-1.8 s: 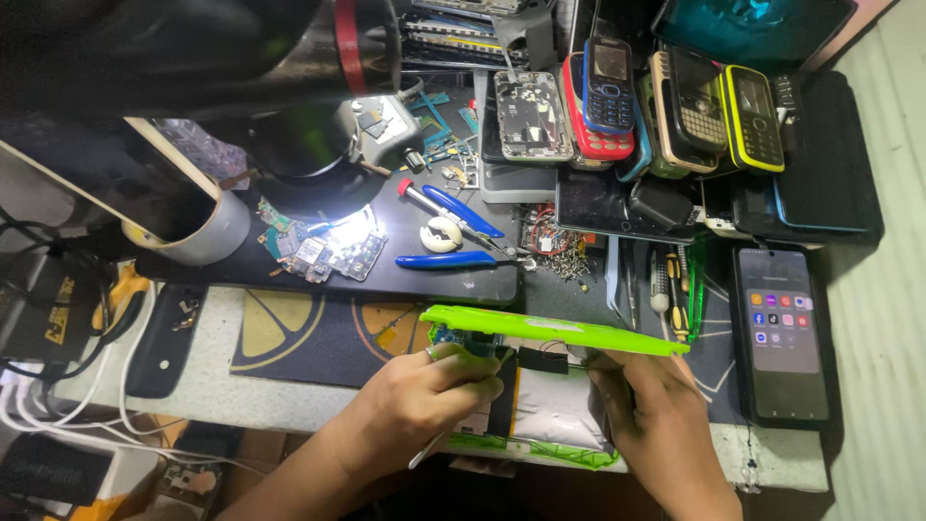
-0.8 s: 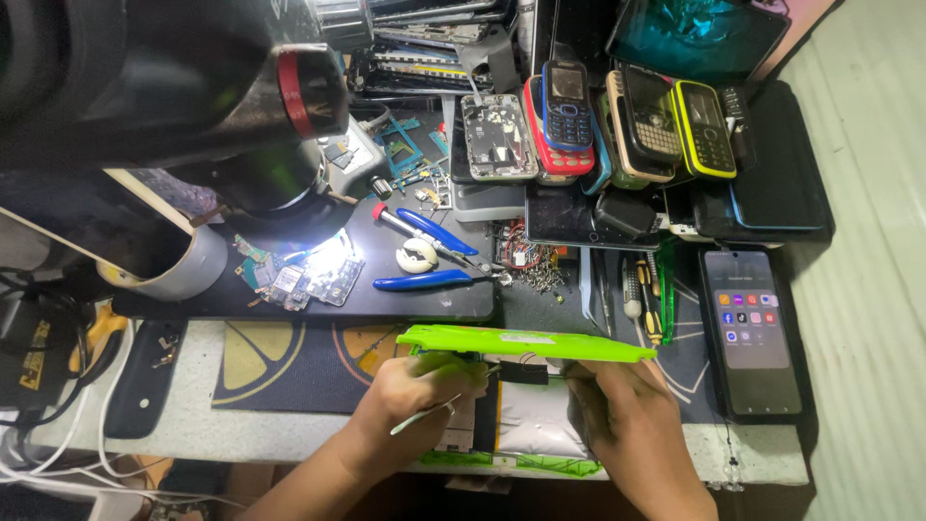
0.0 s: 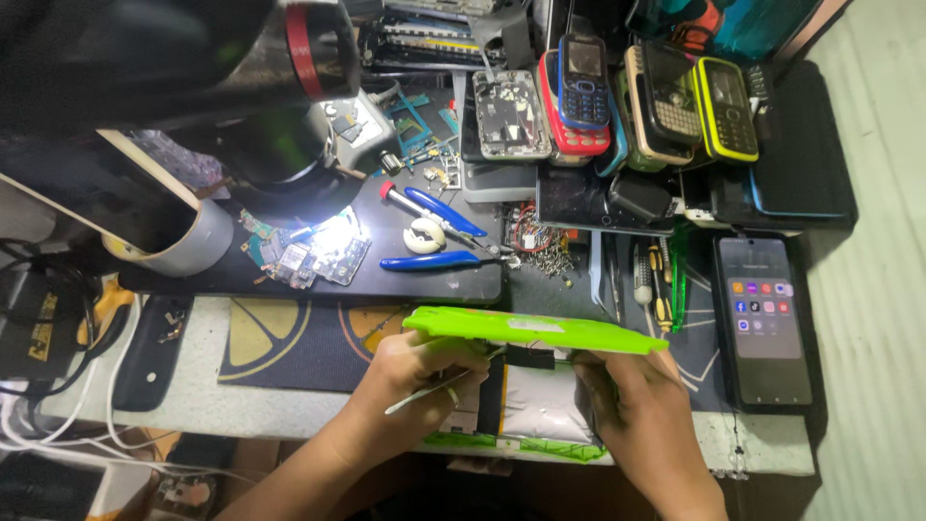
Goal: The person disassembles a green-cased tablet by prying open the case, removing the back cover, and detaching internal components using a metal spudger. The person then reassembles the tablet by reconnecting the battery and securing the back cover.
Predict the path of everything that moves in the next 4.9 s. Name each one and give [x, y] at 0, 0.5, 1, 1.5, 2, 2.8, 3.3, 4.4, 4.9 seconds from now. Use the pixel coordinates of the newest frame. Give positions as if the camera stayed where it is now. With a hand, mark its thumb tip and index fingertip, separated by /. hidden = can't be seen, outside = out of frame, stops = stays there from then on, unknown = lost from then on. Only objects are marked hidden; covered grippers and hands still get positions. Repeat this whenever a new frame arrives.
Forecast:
green tablet back cover: [535, 330] [538, 326] [536, 320] [539, 317] [535, 317] [532, 315] [534, 311] [535, 318] [537, 318]
metal spudger: [438, 384] [441, 370] [445, 353] [453, 352] [463, 347] [463, 354] hidden hidden hidden
left hand: [480, 376]/[480, 362] [480, 372]/[486, 361] [489, 351]/[499, 348] [496, 356]/[504, 354] [501, 355]/[503, 359] [449, 366]/[463, 350] [451, 377]/[472, 338] [462, 375]/[505, 342] [476, 378]/[508, 341]
right hand: [585, 375]/[589, 351] [588, 379]/[587, 333] [588, 375]/[584, 329] [584, 373]/[585, 329] [582, 372]/[583, 327] [577, 375]/[580, 330] [568, 366]/[579, 325] stops

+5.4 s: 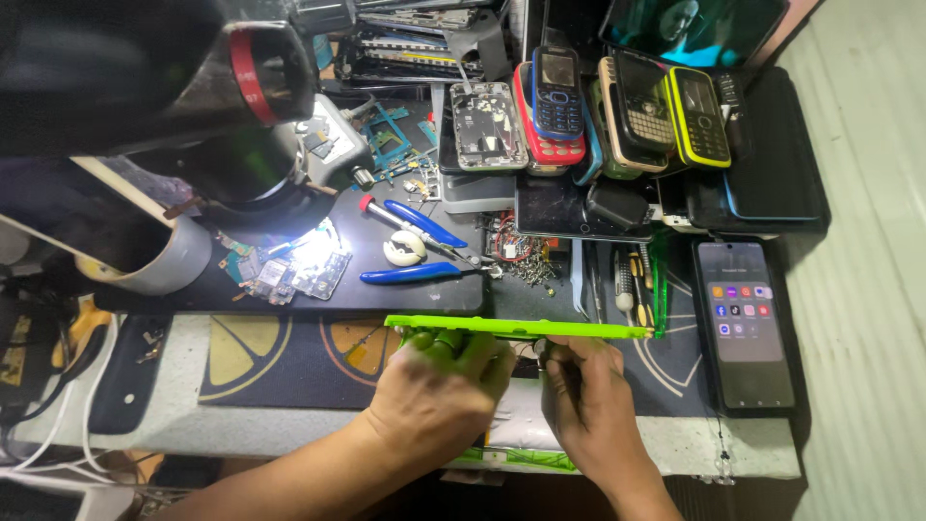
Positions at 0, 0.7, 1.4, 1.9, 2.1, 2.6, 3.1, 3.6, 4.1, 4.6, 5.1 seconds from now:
metal spudger: hidden [512, 355] [523, 358] [526, 364] [529, 385] [464, 418] hidden hidden hidden hidden hidden
black tape strip: [522, 368] [522, 368] [522, 368] [522, 368] [522, 368] [522, 368] [522, 368] [471, 404] stops
left hand: [487, 381]/[491, 357] [452, 395]/[461, 386] [504, 369]/[491, 361] [498, 375]/[495, 363] [490, 389]/[492, 375] [431, 413]/[449, 390] [386, 403]/[419, 365] [443, 403]/[465, 369] [442, 409]/[467, 372] stops
right hand: [554, 366]/[559, 331] [548, 365]/[557, 345] [545, 366]/[546, 339] [546, 364]/[544, 334] [545, 367]/[543, 338] [539, 370]/[537, 354] [556, 383]/[521, 342] [560, 379]/[529, 356] [567, 378]/[531, 349] [552, 381]/[530, 356] [528, 345]/[526, 340]

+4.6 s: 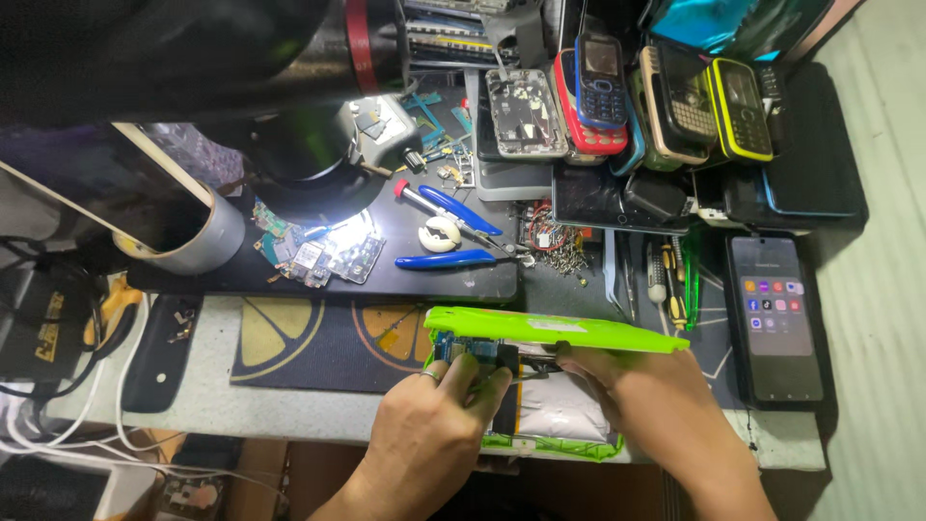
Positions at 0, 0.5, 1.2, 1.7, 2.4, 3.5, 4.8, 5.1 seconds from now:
green tablet back cover: [557, 329] [561, 308] [558, 323] [551, 330] [553, 322] [557, 321] [556, 325] [551, 327]
metal spudger: hidden hidden hidden [531, 392] hidden [465, 504] hidden hidden
black tape strip: [506, 394] [510, 393] [505, 391] [503, 404] [504, 405] [494, 424] [490, 478] [512, 461]
left hand: [481, 402]/[501, 370] [482, 407]/[503, 363] [446, 398]/[457, 362] [490, 370]/[513, 345] [501, 376]/[498, 362] [471, 453]/[470, 438] outside/[476, 513] outside/[516, 520]
right hand: [584, 375]/[562, 349] [563, 338]/[560, 333] [552, 351]/[551, 348] [561, 360]/[559, 353] [563, 347]/[567, 341] [561, 343]/[568, 340] [557, 352]/[564, 348] [552, 361]/[560, 351]

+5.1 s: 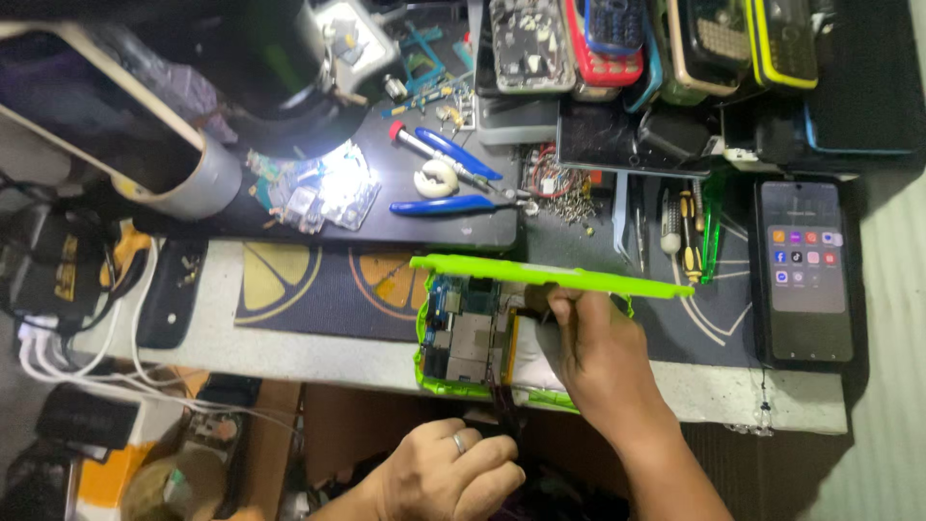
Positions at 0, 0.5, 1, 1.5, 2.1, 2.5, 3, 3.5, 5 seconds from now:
green tablet back cover: [551, 275] [551, 292] [543, 293] [547, 296] stops
green tablet body with exposed battery: [511, 346] [512, 353] [517, 362] [521, 364] [515, 355] [520, 351] [525, 354] [514, 357] [528, 353]
metal spudger: hidden [442, 470] [592, 415] [543, 429] [502, 430] [378, 282] [367, 298] [377, 298] hidden
black tape strip: [506, 412] [522, 398] [541, 381] [564, 360] [532, 360] [535, 354] [541, 357] hidden hidden
left hand: [506, 481]/[506, 469] [429, 405]/[442, 389] [572, 384]/[564, 370] [518, 373]/[543, 330] [491, 389]/[491, 368] [349, 334]/[359, 289] [332, 326]/[356, 284] [339, 319]/[365, 279] [673, 267]/[662, 247]
right hand: [555, 313]/[563, 303] [567, 327]/[569, 310] [611, 328]/[615, 326] [592, 347]/[605, 317] [573, 348]/[602, 318] [525, 402]/[528, 382] [520, 382]/[526, 365] [512, 350]/[513, 325] [505, 362]/[504, 350]

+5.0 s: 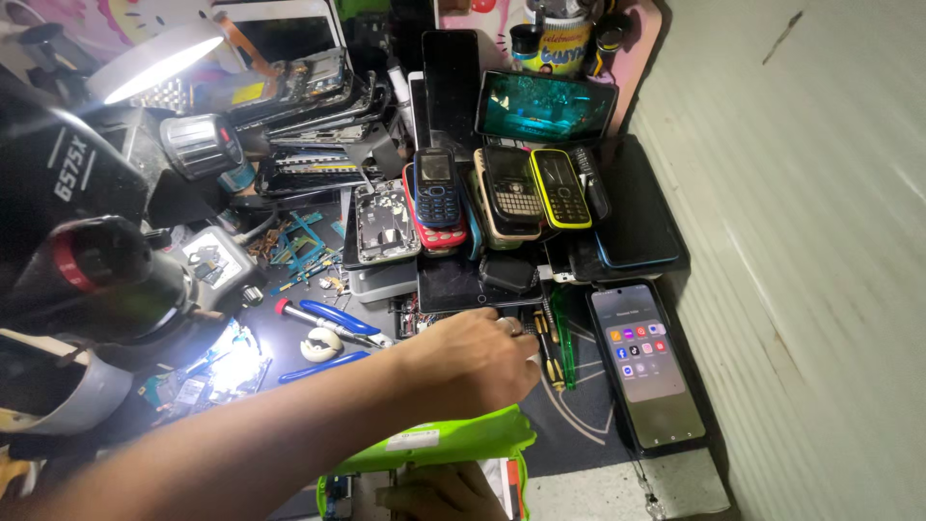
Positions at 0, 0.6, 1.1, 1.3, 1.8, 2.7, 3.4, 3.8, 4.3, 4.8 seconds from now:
green tablet body with exposed battery: [422, 496] [402, 505] [395, 509] [390, 514] [390, 520] [376, 511] stops
metal spudger: hidden [225, 488] [225, 488] [225, 488] [225, 488] [225, 488] [225, 488] [211, 496] [513, 380] [502, 347]
red-capped precision screwdriver: [318, 321] [318, 321] [318, 321] [269, 317] [248, 300] hidden [113, 482] [135, 481] [159, 480] [160, 504]
black tape strip: hidden hidden [419, 500] hidden hidden outside [374, 519] stops
left hand: [508, 392]/[499, 376] [369, 324]/[360, 331] [349, 349]/[347, 339] [344, 354]/[342, 344] [341, 328]/[342, 322] outside/[67, 504] [218, 462]/[238, 441] [219, 466]/[229, 453] [261, 492]/[275, 464] [274, 499]/[283, 468]
right hand: [398, 513]/[391, 500] outside outside outside outside [412, 497]/[421, 479] [337, 518]/[316, 498] [282, 495]/[283, 486] [591, 436]/[604, 425] [528, 380]/[535, 377]

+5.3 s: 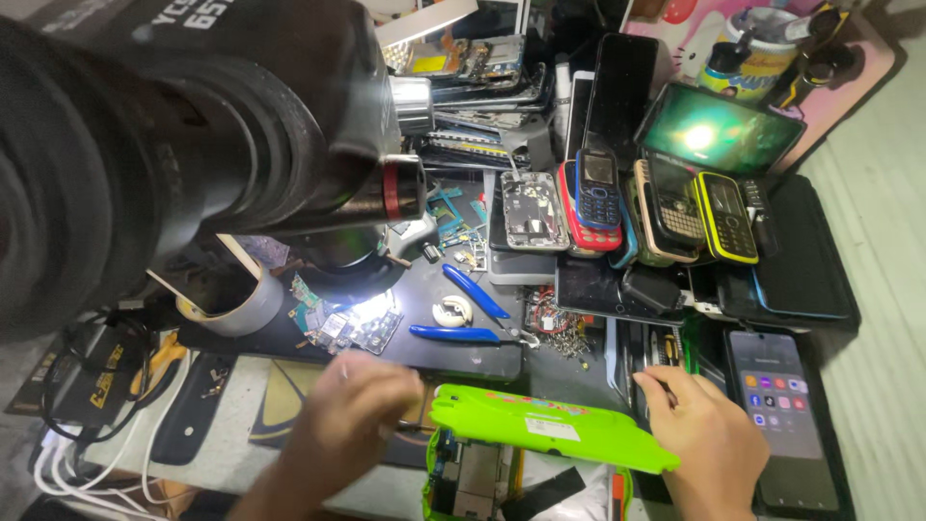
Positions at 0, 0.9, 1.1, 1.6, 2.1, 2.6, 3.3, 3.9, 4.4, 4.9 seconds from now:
green tablet back cover: [551, 428] [551, 428] [551, 428] [551, 428] [546, 431] [551, 421] [548, 417] [551, 418] [551, 413] [551, 408]
red-capped precision screwdriver: [331, 426] [363, 426] stops
blue-handled flush cutters: [475, 317] [500, 313] [520, 348] [283, 458] [447, 464] [424, 438] [457, 444] [435, 446] [442, 446] [447, 444]
black tape strip: [546, 495] [546, 495] [546, 495] [519, 504] [508, 509] stops
left hand: [407, 406]/[412, 396] [509, 333]/[508, 317] [517, 370]/[519, 339] [201, 458]/[294, 449] [423, 499]/[437, 444] [451, 497]/[438, 495] [479, 498]/[466, 481] [466, 493]/[455, 478] [475, 495]/[462, 480] [479, 491]/[471, 458]
right hand: [646, 379]/[653, 376] outside outside [547, 476]/[546, 458] [505, 451]/[510, 425] [513, 440]/[516, 423] [511, 442]/[523, 429] [520, 440]/[515, 417] [517, 442]/[524, 421] [513, 437]/[517, 423]

